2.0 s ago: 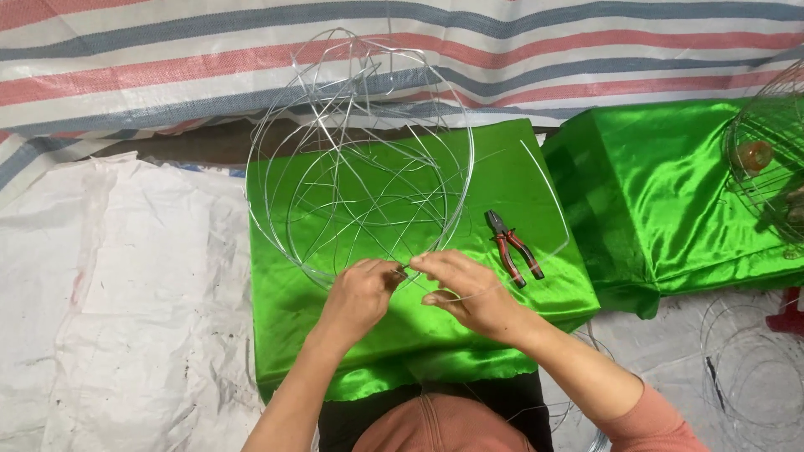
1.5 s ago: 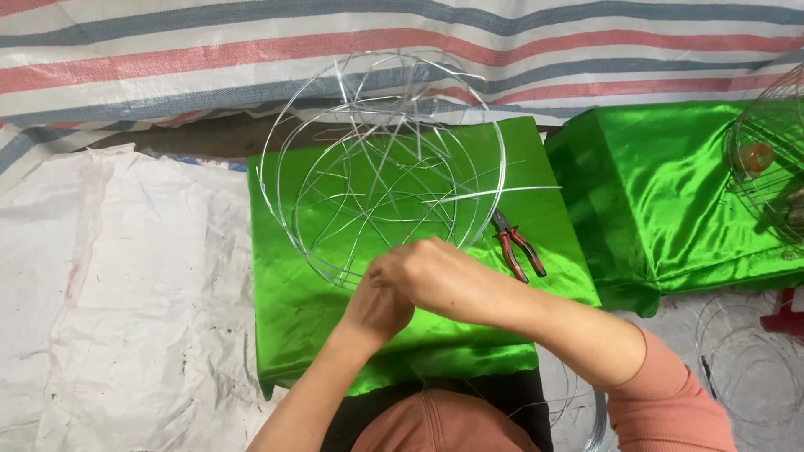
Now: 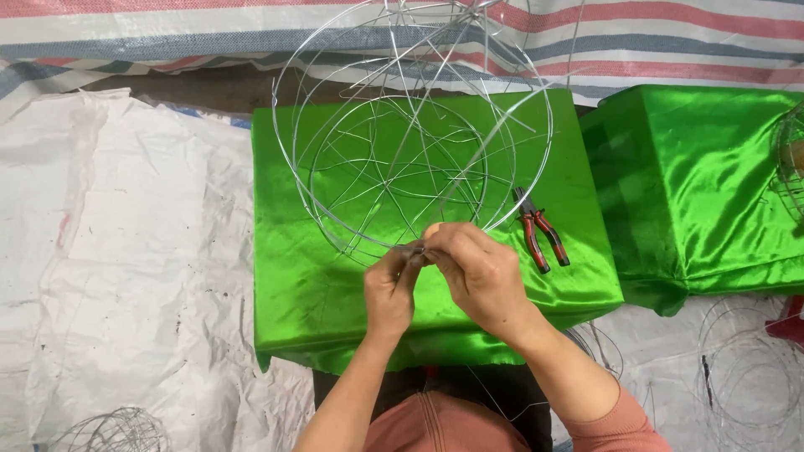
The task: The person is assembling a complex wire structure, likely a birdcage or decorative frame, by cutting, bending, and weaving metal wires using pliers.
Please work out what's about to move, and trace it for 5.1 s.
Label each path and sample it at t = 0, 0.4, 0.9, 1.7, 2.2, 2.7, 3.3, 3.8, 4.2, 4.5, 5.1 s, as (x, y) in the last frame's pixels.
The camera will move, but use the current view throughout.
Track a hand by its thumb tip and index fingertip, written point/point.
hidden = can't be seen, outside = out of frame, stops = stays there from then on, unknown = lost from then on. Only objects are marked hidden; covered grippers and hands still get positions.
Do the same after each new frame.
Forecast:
red and black pliers: (535, 227) (535, 227) (535, 227) (529, 222) (540, 222) (453, 338) (423, 308) (422, 307) (425, 314) (423, 316) (486, 312)
left hand: (420, 256)/(429, 254) (419, 257)/(423, 265) (406, 247)/(417, 261) (387, 245)/(407, 235) (387, 247)/(397, 232) (396, 246)/(397, 230) (398, 246)/(402, 238) (397, 244)/(401, 238) (397, 248)/(404, 243) (397, 247)/(402, 243) (390, 248)/(393, 240)
right hand: (426, 245)/(423, 248) (396, 265)/(393, 265) (433, 207)/(424, 211) (518, 259)/(527, 257) (542, 242)/(549, 243) (470, 389)/(463, 366) (448, 371)/(410, 324) (446, 370)/(414, 323) (446, 371)/(420, 334) (433, 371)/(425, 341) (488, 333)/(473, 315)

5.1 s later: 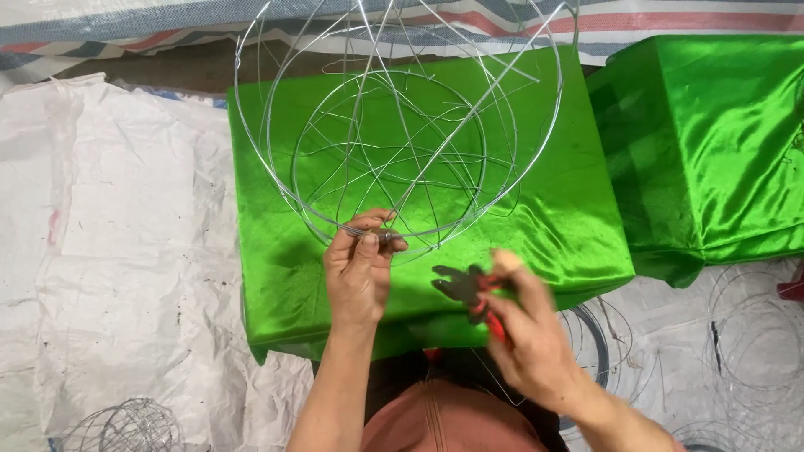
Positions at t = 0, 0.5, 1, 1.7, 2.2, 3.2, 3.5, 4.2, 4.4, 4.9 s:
round silver wire cage frame: (396, 113) (396, 114) (393, 115) (388, 114) (387, 111) (395, 98) (395, 94) (402, 105) stops
red and black pliers: (484, 299) (460, 240) (458, 241) (461, 252) (466, 248) (468, 294) (468, 279) (467, 273) stops
left hand: (376, 235)/(379, 226) (374, 238)/(380, 222) (375, 239)/(384, 223) (376, 234)/(382, 228) (377, 235)/(373, 201) (381, 242)/(379, 232) (382, 253)/(386, 232) (403, 260)/(400, 239) (408, 263)/(402, 238) (410, 263)/(407, 238)
right hand: (485, 323)/(470, 304) (536, 258)/(458, 219) (500, 266)/(416, 235) (480, 241)/(435, 211) (504, 243)/(462, 201) (495, 363)/(441, 318) (503, 347)/(445, 312) (495, 334)/(466, 324) (495, 328)/(466, 322) (502, 331)/(471, 324)

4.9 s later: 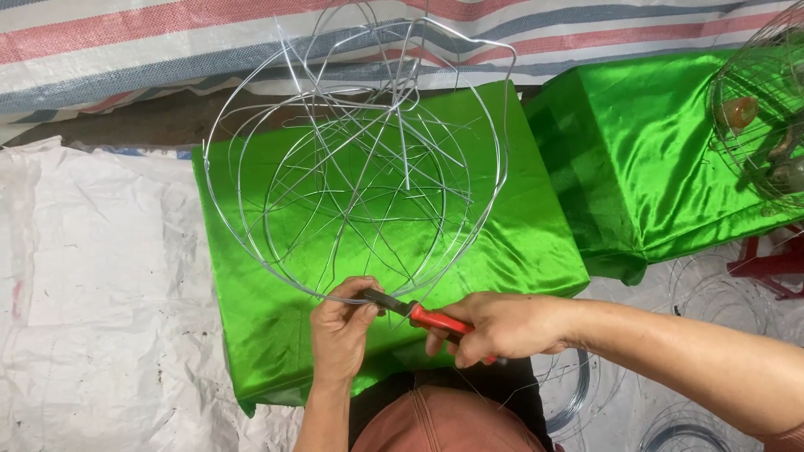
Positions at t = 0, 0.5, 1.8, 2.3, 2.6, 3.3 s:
round silver wire cage frame: (354, 161) (354, 164) (358, 168) (348, 154) (348, 164) (359, 179)
red and black pliers: (427, 318) (431, 319) (439, 324) (477, 325) (506, 260) (509, 267)
left hand: (378, 306)/(372, 283) (380, 306)/(378, 288) (387, 309)/(386, 294) (369, 296)/(364, 272) (358, 299)/(356, 274) (364, 272)/(360, 227)
right hand: (462, 363)/(437, 358) (473, 362)/(447, 362) (478, 356)/(461, 364) (513, 350)/(478, 339) (526, 274)/(516, 262) (428, 318)/(430, 304)

